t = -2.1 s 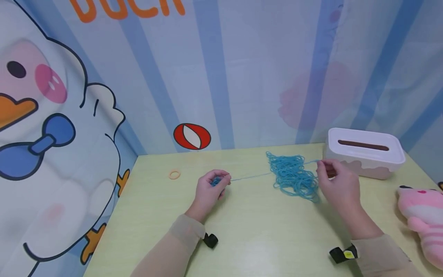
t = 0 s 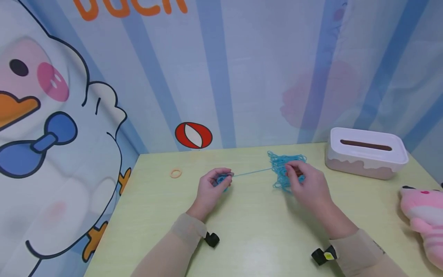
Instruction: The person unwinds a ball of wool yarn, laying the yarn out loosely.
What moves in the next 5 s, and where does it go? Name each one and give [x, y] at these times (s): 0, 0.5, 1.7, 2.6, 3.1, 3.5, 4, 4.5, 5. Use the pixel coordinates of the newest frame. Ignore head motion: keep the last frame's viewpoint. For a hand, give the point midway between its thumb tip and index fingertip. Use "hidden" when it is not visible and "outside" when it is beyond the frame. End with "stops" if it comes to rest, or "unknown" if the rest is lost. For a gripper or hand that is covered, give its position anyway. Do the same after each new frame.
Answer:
left hand: [230, 171] [227, 170] [231, 172] [233, 174] [231, 175] [227, 175] [226, 172] [229, 177] [232, 182]
right hand: [281, 165] [304, 164] [241, 173] [280, 162] [309, 160] [310, 168] [297, 170] [234, 175] [255, 169]

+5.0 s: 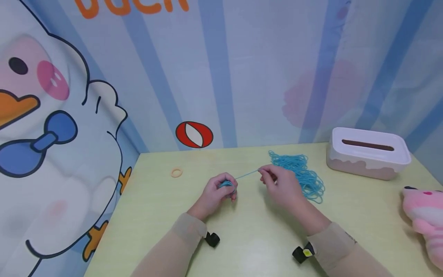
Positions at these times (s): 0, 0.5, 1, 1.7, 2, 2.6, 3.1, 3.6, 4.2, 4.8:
blue wool yarn: [226, 184] [227, 178] [221, 174] [223, 175] [224, 176] [222, 177] [225, 176] [223, 174] [228, 178] [230, 179]
left hand: [233, 182] [232, 172] [228, 169] [231, 173] [231, 173] [228, 171] [230, 171] [226, 168] [231, 173] [233, 174]
right hand: [256, 169] [280, 164] [299, 166] [283, 171] [244, 176] [261, 173] [288, 168] [307, 172] [294, 168] [247, 176]

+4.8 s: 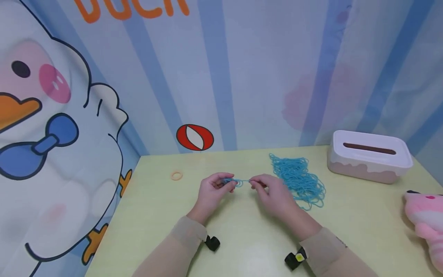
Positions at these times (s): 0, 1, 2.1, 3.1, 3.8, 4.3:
right hand: [248, 178] [300, 171] [276, 173] [262, 169] [301, 176] [282, 173]

